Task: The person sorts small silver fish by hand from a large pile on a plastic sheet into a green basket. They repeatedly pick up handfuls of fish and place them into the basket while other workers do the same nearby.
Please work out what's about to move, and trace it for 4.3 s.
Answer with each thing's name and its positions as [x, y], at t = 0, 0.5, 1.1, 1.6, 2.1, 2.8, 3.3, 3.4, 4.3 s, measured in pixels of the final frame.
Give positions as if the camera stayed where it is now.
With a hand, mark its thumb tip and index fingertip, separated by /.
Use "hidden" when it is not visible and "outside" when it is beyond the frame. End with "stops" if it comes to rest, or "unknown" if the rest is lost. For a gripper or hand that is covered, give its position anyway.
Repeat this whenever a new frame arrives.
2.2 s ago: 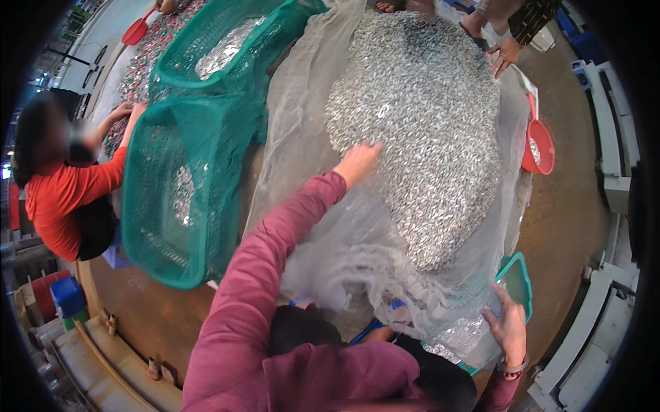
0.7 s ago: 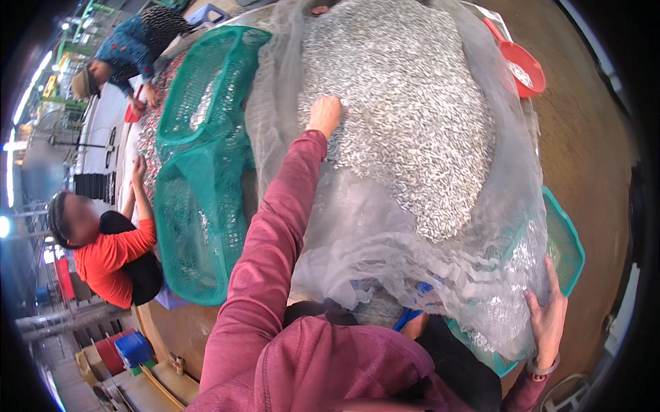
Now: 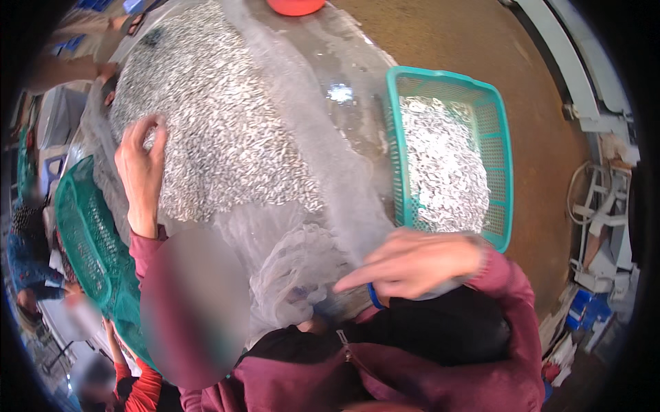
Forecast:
white mesh sheet holding a pile of small silver pieces: [242, 165] [304, 200] [249, 135] [247, 82] [224, 139] [220, 214] [200, 160] [203, 157] [178, 156]
left hand: [168, 129]/[165, 120] [260, 163]/[233, 107] [273, 289]/[276, 279] [67, 301]/[55, 293] [84, 337]/[75, 321] [167, 369]/[148, 357] [242, 293]/[180, 207] [294, 288]/[295, 235] [72, 287]/[69, 252]
right hand: [392, 283]/[342, 277] [426, 207]/[416, 159] [399, 173]/[393, 170] unknown

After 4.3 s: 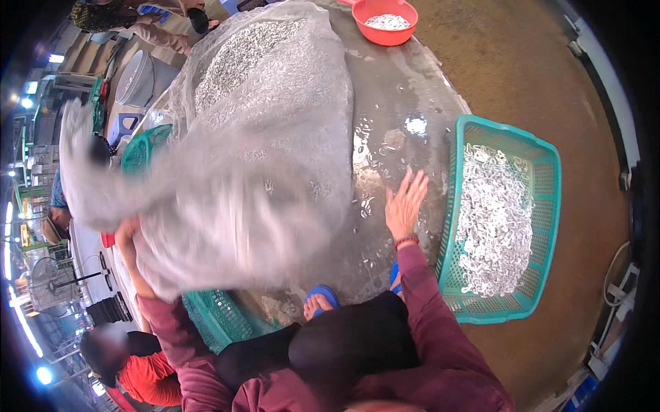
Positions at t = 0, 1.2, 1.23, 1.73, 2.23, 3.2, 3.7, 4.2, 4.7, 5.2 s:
white mesh sheet holding a pile of small silver pieces: [258, 149] [252, 205] [251, 203] [257, 213] [258, 184] [280, 120] stops
green plastic basket of silver pieces: [498, 218] [498, 218] [498, 218] [498, 218] [498, 218] [498, 218] [500, 223] [468, 229] [470, 232] [477, 227]
red plastic scoop with handle: [386, 20] [386, 20] [386, 20] [386, 20] [386, 20] [386, 20] [386, 20] [405, 35] [532, 154] [520, 106]
left hand: [133, 224]/[140, 197] [218, 289]/[217, 269] [219, 291]/[217, 272] [197, 289]/[205, 263] [214, 287]/[213, 267] [174, 257]/[174, 231] [378, 21]/[379, 37] [391, 58]/[393, 55] [478, 150]/[505, 113] [488, 126]/[493, 117]
right hand: [388, 187]/[411, 169] [410, 155]/[410, 151] [405, 143]/[404, 138] [331, 110]/[340, 93] [361, 249]/[359, 241] [397, 149]/[400, 98] [531, 271]/[539, 259] [532, 278]/[538, 268] [530, 271]/[536, 258] [532, 271]/[536, 256]

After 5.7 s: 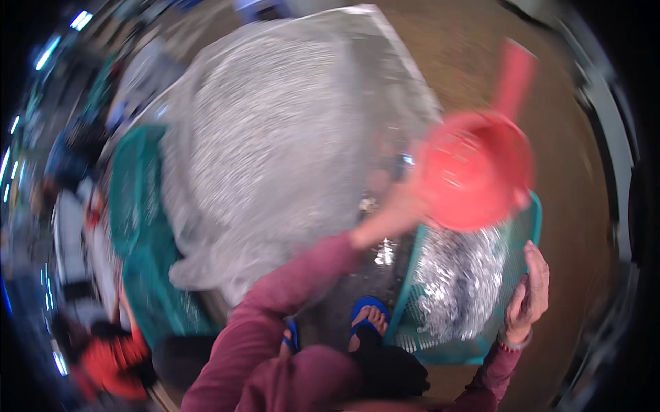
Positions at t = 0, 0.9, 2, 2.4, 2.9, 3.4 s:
green plastic basket of silver pieces: [464, 273] [464, 273] [451, 273] [453, 264] [450, 265] [450, 293]
red plastic scoop with handle: [474, 170] [519, 252] [404, 92] stops
left hand: [434, 202]/[431, 159] [475, 278]/[480, 214] [438, 268]/[412, 227] [412, 266]/[401, 243] [392, 255]/[390, 247] [387, 309]/[397, 299]
right hand: [524, 275]/[535, 251] [483, 282]/[498, 255] [447, 359]/[449, 356] [441, 358]/[443, 359] [442, 348]/[441, 345] [439, 371]/[439, 365]

